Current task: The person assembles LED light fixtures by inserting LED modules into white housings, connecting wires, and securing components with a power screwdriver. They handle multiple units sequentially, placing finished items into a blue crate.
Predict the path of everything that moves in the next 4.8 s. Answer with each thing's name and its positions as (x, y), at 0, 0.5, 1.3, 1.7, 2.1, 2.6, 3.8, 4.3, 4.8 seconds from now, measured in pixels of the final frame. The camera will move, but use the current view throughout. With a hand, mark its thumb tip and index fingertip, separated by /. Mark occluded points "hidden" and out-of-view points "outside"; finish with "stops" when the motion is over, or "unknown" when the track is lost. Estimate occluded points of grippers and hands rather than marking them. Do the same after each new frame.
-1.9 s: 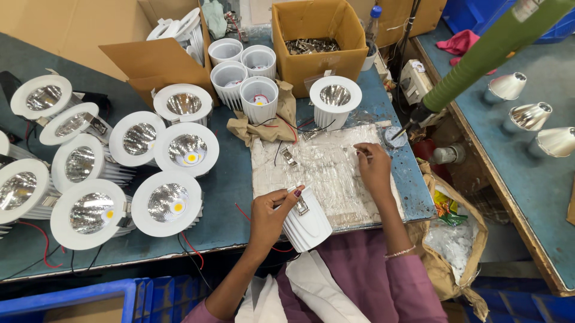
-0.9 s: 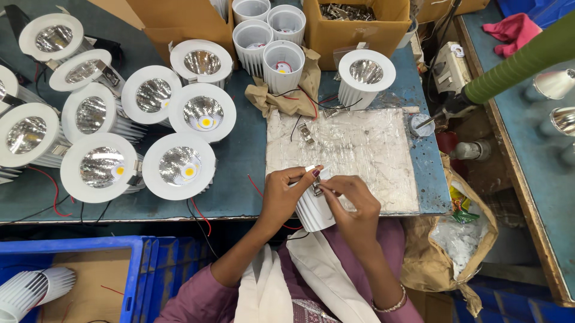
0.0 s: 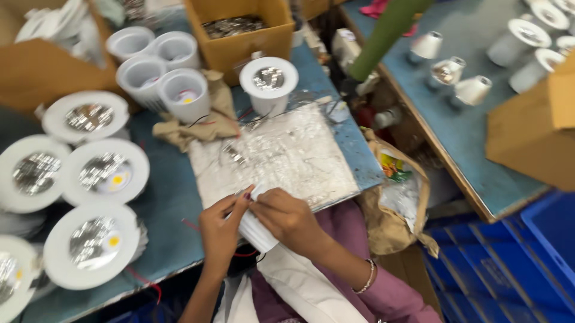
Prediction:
white LED downlight with reflector: (255, 228) (264, 220) stops
green power screwdriver: (385, 38) (385, 38) (368, 53) (407, 147) (375, 178) (359, 176) (337, 156) (337, 131) (380, 119)
left hand: (245, 198)/(249, 197) (245, 199)/(246, 188) (247, 195)/(249, 189) (248, 194)/(251, 189) (249, 192)/(254, 195) (250, 192)/(255, 199) (251, 191)/(256, 194) (255, 189)/(256, 201) (252, 192)/(259, 188)
right hand: (258, 214)/(253, 202) (346, 137)/(382, 114) (388, 54)/(357, 32) (498, 173)/(366, 157) (433, 228)/(337, 175) (400, 230)/(323, 166) (373, 206)/(292, 157) (390, 158)/(302, 148) (445, 121)/(368, 117)

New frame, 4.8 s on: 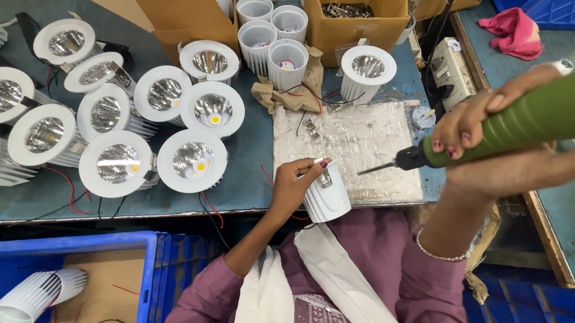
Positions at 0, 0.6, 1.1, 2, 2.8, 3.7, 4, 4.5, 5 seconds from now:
white LED downlight with reflector: (325, 193) (322, 195) (362, 193) (337, 191) (326, 184) (321, 178) stops
green power screwdriver: (512, 124) (517, 36) stops
metal spring clip: (312, 129) (312, 129) (312, 129) (312, 129) (312, 129) (312, 129) (315, 124) (328, 159) (313, 160)
left hand: (323, 166)/(329, 165) (323, 171)/(328, 166) (351, 246)/(336, 153) (334, 222)/(328, 164) (329, 213)/(319, 157) (324, 204)/(315, 150) (323, 202)/(313, 150) (325, 205)/(311, 151) (321, 202)/(307, 156)
right hand: outside/(487, 121) (308, 212)/(360, 166) (396, 200)/(353, 178) (356, 225)/(368, 157) (341, 209)/(343, 154) (317, 122)/(319, 116) (310, 126)/(315, 117) (335, 175)/(343, 167) (312, 175)/(318, 170)

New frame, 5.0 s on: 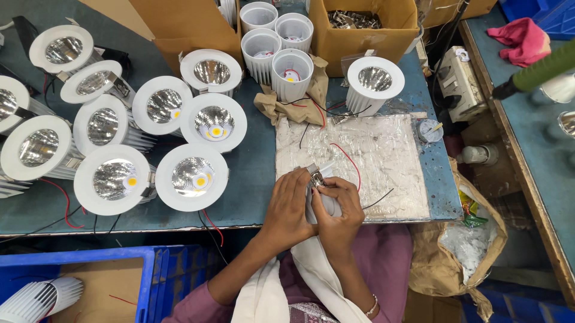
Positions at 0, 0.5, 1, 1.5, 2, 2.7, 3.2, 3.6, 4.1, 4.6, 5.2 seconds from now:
green power screwdriver: (544, 70) (544, 70) (544, 70) (544, 70) (544, 70) (544, 70) (544, 70) (544, 70) (544, 70) (528, 86) (485, 209)
left hand: (324, 220)/(310, 173) (305, 179)/(311, 176) (310, 177)/(314, 177) stops
right hand: (315, 193)/(321, 188) (313, 193)/(319, 190) (312, 194)/(316, 188) (356, 164)/(356, 158) (376, 141)/(380, 141) (339, 182)/(341, 174) (320, 187)/(321, 180) (318, 186)/(319, 178) (429, 146)/(452, 134) outside/(550, 82) outside/(507, 173)

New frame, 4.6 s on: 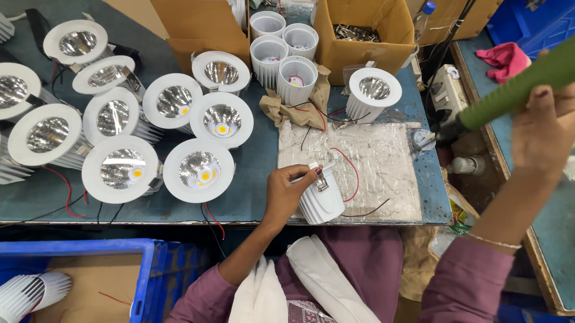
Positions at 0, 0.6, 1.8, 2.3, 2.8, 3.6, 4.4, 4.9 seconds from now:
white LED downlight with reflector: (320, 196) (319, 196) (317, 197) (318, 195) (321, 198) (321, 185) (335, 179) (343, 179)
green power screwdriver: (517, 92) (482, 181) (383, 160) (348, 119) hidden outside outside outside
left hand: (316, 173)/(316, 175) (315, 174)/(316, 176) (314, 173)/(314, 176) (315, 170)/(316, 173) (318, 170)/(317, 173) (326, 215)/(315, 156) (340, 211)/(342, 151) (340, 209)/(339, 148)
right hand: (571, 101)/(536, 95) outside/(498, 170) (488, 249)/(411, 161) (472, 220)/(392, 148) (485, 168)/(400, 134) outside/(490, 170) outside/(504, 179) outside/(510, 160)

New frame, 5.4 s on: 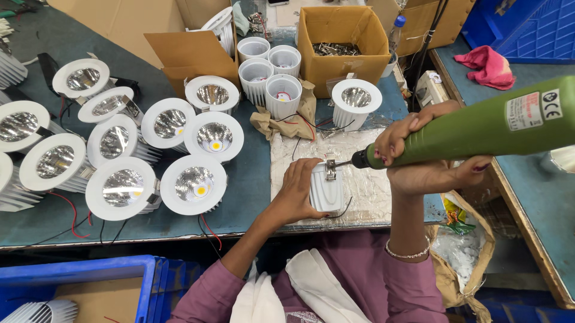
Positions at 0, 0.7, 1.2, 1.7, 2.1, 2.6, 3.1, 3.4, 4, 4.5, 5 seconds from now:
white LED downlight with reflector: (327, 188) (326, 188) (323, 187) (321, 187) (325, 188) (326, 184) (327, 185) (327, 185) (323, 187) (325, 197) (266, 224)
green power screwdriver: (476, 130) (461, 148) (442, 110) (418, 130) (435, 94) (428, 96) (522, 102) (486, 113) (430, 122) stops
metal spring clip: (331, 168) (329, 169) (327, 168) (323, 169) (326, 169) (328, 165) (327, 168) (328, 166) (329, 168) (333, 192) hidden
left hand: (326, 216)/(319, 160) (326, 215)/(320, 159) (325, 214)/(316, 159) (325, 214)/(312, 160) (327, 217)/(314, 161) (329, 212)/(317, 157) (325, 215)/(315, 160) (327, 214)/(316, 159) (325, 215)/(317, 160) (322, 233)/(311, 175) (276, 257)/(265, 178)
right hand: (496, 164)/(421, 127) (488, 172)/(403, 134) (461, 128)/(391, 114) (450, 153)/(387, 125) (460, 125)/(388, 116) (467, 126)/(400, 110) outside/(491, 115) (414, 157)/(461, 147) (324, 177)/(332, 171) (316, 210)/(333, 179) (277, 249)/(273, 197)

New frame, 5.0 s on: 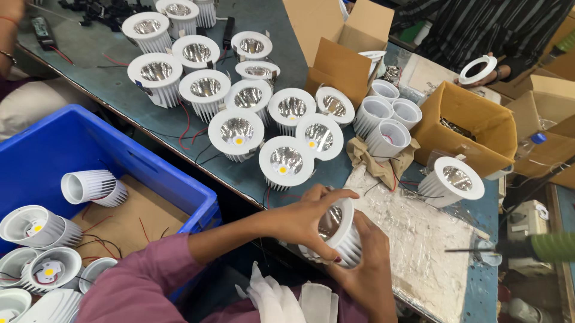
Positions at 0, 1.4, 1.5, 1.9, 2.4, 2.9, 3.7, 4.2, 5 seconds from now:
white LED downlight with reflector: (334, 231) outside outside hidden hidden hidden hidden hidden hidden
white ribbed LED housing: hidden hidden hidden hidden hidden (86, 286) (128, 206) (339, 208) (389, 226)
left hand: (333, 263)/(355, 194) outside outside (304, 35)/(297, 12) (189, 85)/(184, 63) (115, 249)/(88, 249) (149, 205)/(112, 183) (335, 231)/(329, 171) (378, 257)/(377, 201)
right hand: (328, 259)/(354, 213) (361, 210)/(371, 208) (362, 211)/(372, 209) (363, 204)/(373, 205) (366, 203)/(371, 206) (367, 197)/(369, 198) (374, 203)/(375, 202) (396, 220)/(388, 216) (412, 239)/(405, 224)

